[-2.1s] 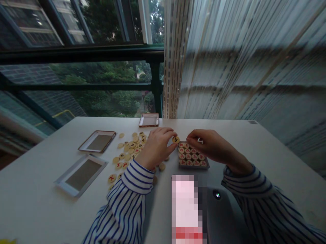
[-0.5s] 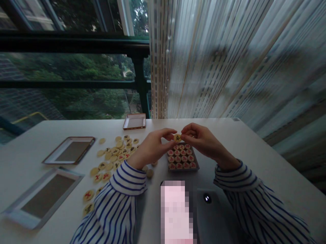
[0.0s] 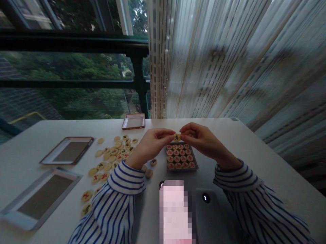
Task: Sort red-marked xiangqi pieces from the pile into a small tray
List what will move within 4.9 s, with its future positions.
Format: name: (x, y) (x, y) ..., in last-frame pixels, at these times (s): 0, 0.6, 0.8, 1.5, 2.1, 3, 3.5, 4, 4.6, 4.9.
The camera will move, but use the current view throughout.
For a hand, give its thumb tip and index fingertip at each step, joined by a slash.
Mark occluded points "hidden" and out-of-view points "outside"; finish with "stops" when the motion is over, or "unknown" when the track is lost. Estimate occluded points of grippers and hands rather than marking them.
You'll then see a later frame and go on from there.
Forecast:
round wooden xiangqi piece: (177, 137) (179, 137) (179, 137) (180, 139) (184, 142) (188, 149) (192, 154) (192, 155) (194, 159) (193, 159)
left hand: (175, 137)/(177, 134) (178, 136)/(179, 134) (180, 138)/(181, 136) (179, 138)/(180, 136) (182, 141)/(184, 139) (178, 144)/(180, 142) (173, 143)/(173, 141) (171, 144)/(172, 142) stops
right hand: (180, 137)/(180, 134) (178, 140)/(178, 136) (179, 138)/(180, 137) (181, 143)/(178, 137) (185, 147)/(181, 141) (189, 152)/(187, 149) (196, 158)/(195, 158) (196, 161)/(193, 161) (197, 164)/(196, 164) (196, 164)/(196, 165)

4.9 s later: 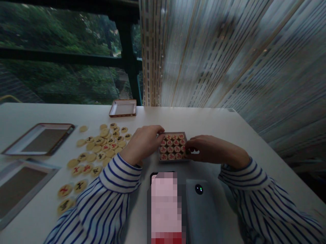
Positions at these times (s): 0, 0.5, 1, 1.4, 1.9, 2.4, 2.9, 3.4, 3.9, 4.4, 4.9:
left hand: (165, 135)/(164, 132) (165, 135)/(164, 133) (164, 135)/(164, 132) (165, 135)/(164, 132) (164, 135)/(165, 132) (164, 135)/(165, 132) (165, 134)/(164, 132) (165, 134)/(164, 131) (164, 134)/(164, 131) (157, 119)/(158, 120) (150, 108)/(151, 108)
right hand: (190, 155)/(190, 156) (189, 156)/(190, 157) (190, 157)/(190, 157) (191, 156)/(190, 157) (193, 156)/(190, 158) (191, 155)/(189, 157) (191, 156)/(190, 155) (192, 156)/(190, 157) (192, 155)/(190, 156) (194, 129)/(192, 129) (187, 141)/(184, 139)

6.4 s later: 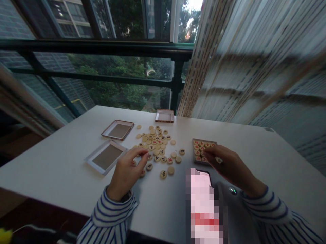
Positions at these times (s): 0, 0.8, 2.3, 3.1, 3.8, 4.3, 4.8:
round wooden xiangqi piece with black character: (149, 167) (149, 167) (149, 166) (149, 164) (154, 166) (155, 165) (157, 163)
left hand: (148, 156)/(148, 153) (150, 169)/(150, 162) (149, 168)/(151, 161) (151, 167)/(148, 159) (154, 170)/(152, 161) (154, 166)/(151, 161) (154, 162)/(152, 160)
right hand: (207, 155)/(205, 154) (165, 161)/(165, 162) (161, 163)/(160, 164) (159, 164)/(158, 165) (158, 165)/(154, 165) (158, 166)/(154, 165) (159, 163)/(156, 162)

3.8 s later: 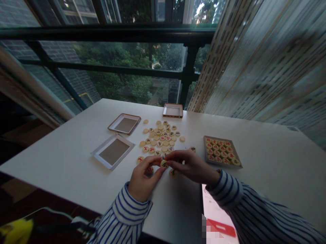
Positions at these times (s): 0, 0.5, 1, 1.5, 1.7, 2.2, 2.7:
round wooden xiangqi piece with black character: (164, 164) (165, 163) (167, 161) (177, 162) (183, 163) (191, 159) (200, 152)
left hand: (163, 168)/(161, 158) (164, 164)/(160, 159) (165, 161)/(162, 157) (177, 160)/(174, 157) (181, 160)/(178, 157) (189, 156)/(185, 153) (202, 152)/(195, 147)
right hand: (169, 163)/(164, 163) (169, 164)/(163, 163) (170, 162)/(166, 161) (178, 163)/(177, 162) (184, 161)/(181, 161) (196, 161)/(188, 155) (205, 156)/(199, 151)

